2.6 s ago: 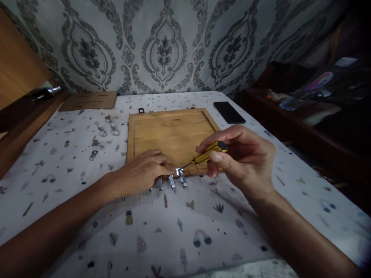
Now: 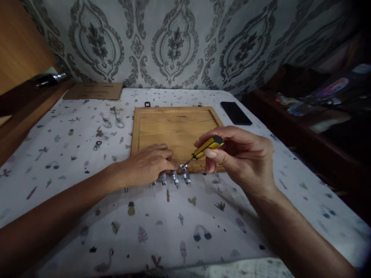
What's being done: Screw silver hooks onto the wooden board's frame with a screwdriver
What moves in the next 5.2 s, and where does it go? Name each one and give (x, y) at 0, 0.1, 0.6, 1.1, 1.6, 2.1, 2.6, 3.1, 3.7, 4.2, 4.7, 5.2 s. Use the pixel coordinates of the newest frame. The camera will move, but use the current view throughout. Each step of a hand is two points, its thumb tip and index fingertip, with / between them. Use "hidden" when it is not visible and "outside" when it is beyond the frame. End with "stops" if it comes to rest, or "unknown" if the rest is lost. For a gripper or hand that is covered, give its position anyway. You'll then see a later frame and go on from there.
yellow and black screwdriver: (203, 150) (202, 148) (215, 147) (212, 148) (209, 152) (213, 154) (215, 153) (215, 153) (216, 153) (214, 150) (212, 156) (215, 151)
right hand: (197, 150)/(204, 140) (191, 152)/(207, 143) (216, 139)/(227, 137) (209, 143)/(221, 141) (209, 154)/(208, 143) (209, 150)/(212, 141) (210, 152)/(215, 146) (218, 151)/(217, 144) (222, 143)/(221, 143) (222, 140)/(222, 141) (208, 157)/(218, 155) (219, 144)/(211, 141)

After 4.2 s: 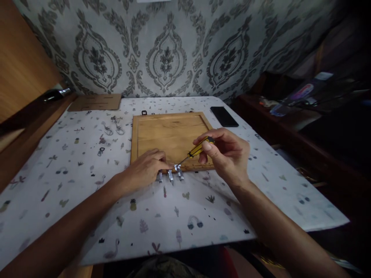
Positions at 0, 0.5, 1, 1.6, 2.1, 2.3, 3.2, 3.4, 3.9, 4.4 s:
yellow and black screwdriver: (197, 150) (194, 154) (197, 150) (191, 149) (188, 150) (189, 151) (190, 152) (189, 152) stops
left hand: (162, 167)/(176, 173) (161, 168)/(174, 174) (162, 167)/(176, 172) (167, 171)/(171, 178) (168, 172)/(166, 179) (167, 170)/(169, 178) (163, 168)/(174, 176) (163, 168)/(173, 177) (167, 169)/(172, 178) (163, 168)/(174, 176)
right hand: (199, 142)/(203, 142) (190, 155)/(200, 153) (197, 144)/(195, 143) (188, 141)/(195, 137) (182, 143)/(195, 141) (189, 146)/(188, 140) (185, 150)/(190, 148) (185, 151)/(193, 147) (182, 150)/(193, 150) (186, 150)/(187, 147)

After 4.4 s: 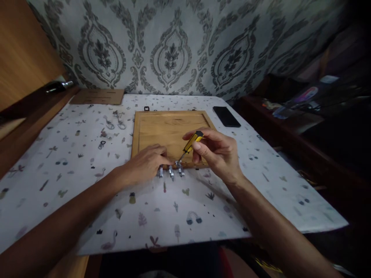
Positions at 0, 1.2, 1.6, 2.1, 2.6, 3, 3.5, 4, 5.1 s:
right hand: (190, 142)/(190, 141) (184, 141)/(193, 147) (190, 141)/(191, 145) (196, 135)/(195, 143) (195, 135)/(194, 143) (186, 142)/(196, 147) (189, 143)/(192, 144) (194, 141)/(190, 136) (195, 138)/(193, 138)

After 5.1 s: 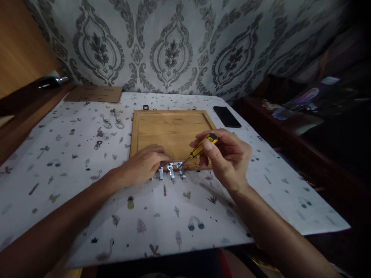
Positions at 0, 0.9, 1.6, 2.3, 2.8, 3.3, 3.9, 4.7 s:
yellow and black screwdriver: (199, 149) (201, 147) (201, 146) (200, 147) (200, 148) (205, 144) (201, 144) (198, 146)
left hand: (159, 160)/(173, 167) (162, 157)/(174, 160) (169, 165)/(173, 170) (170, 165)/(171, 172) stops
right hand: (200, 139)/(196, 139) (202, 138)/(197, 136) (204, 138)/(198, 135) (196, 144)/(194, 142) (195, 143)/(202, 148) (206, 136)/(205, 133) (200, 140)/(196, 135) (190, 143)/(203, 144)

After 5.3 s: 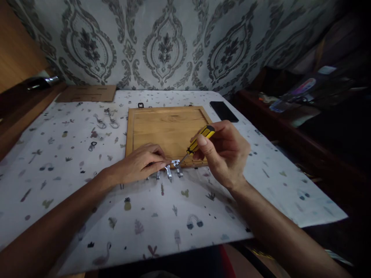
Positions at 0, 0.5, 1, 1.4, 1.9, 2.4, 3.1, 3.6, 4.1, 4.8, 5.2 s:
yellow and black screwdriver: (196, 144) (195, 143) (194, 143) (192, 144) (196, 144) (197, 140) (195, 140) (193, 141) (194, 141) (202, 137) (201, 134)
left hand: (169, 163)/(167, 173) (169, 163)/(166, 172) (169, 163)/(165, 173) (166, 163)/(165, 173) (167, 160)/(169, 169) (158, 142)/(161, 149) (158, 161)/(166, 166) (159, 163)/(165, 170) (160, 162)/(166, 169) (97, 136)/(105, 131) (85, 136)/(83, 133)
right hand: (195, 136)/(205, 138) (190, 139)/(200, 139) (187, 141)/(198, 140) (186, 141)/(200, 142) (191, 138)/(201, 141) (201, 134)/(196, 131) (195, 134)/(191, 134) (192, 136)/(191, 137) (192, 136)/(190, 137) (205, 126)/(199, 128) (208, 118)/(200, 121)

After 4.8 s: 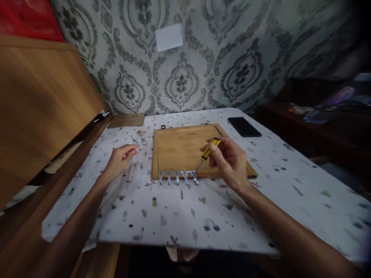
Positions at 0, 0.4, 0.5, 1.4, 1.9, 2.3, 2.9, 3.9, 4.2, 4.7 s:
yellow and black screwdriver: (208, 151) (208, 149) (209, 149) (243, 156) (248, 156) (243, 158) stops
left hand: (135, 151)/(139, 148) (125, 151)/(124, 149) (125, 152)/(123, 149) (128, 155)/(126, 150) (128, 155)/(127, 150) (127, 153)/(132, 148) (128, 153)/(129, 151) (126, 155)/(125, 153) (125, 157)/(125, 154) (124, 158)/(124, 154)
right hand: (208, 143)/(207, 144) (210, 138)/(208, 139) (211, 137)/(210, 139) (242, 137)/(238, 145) (244, 138)/(242, 144) (240, 139)/(237, 144) (238, 140)/(235, 145) stops

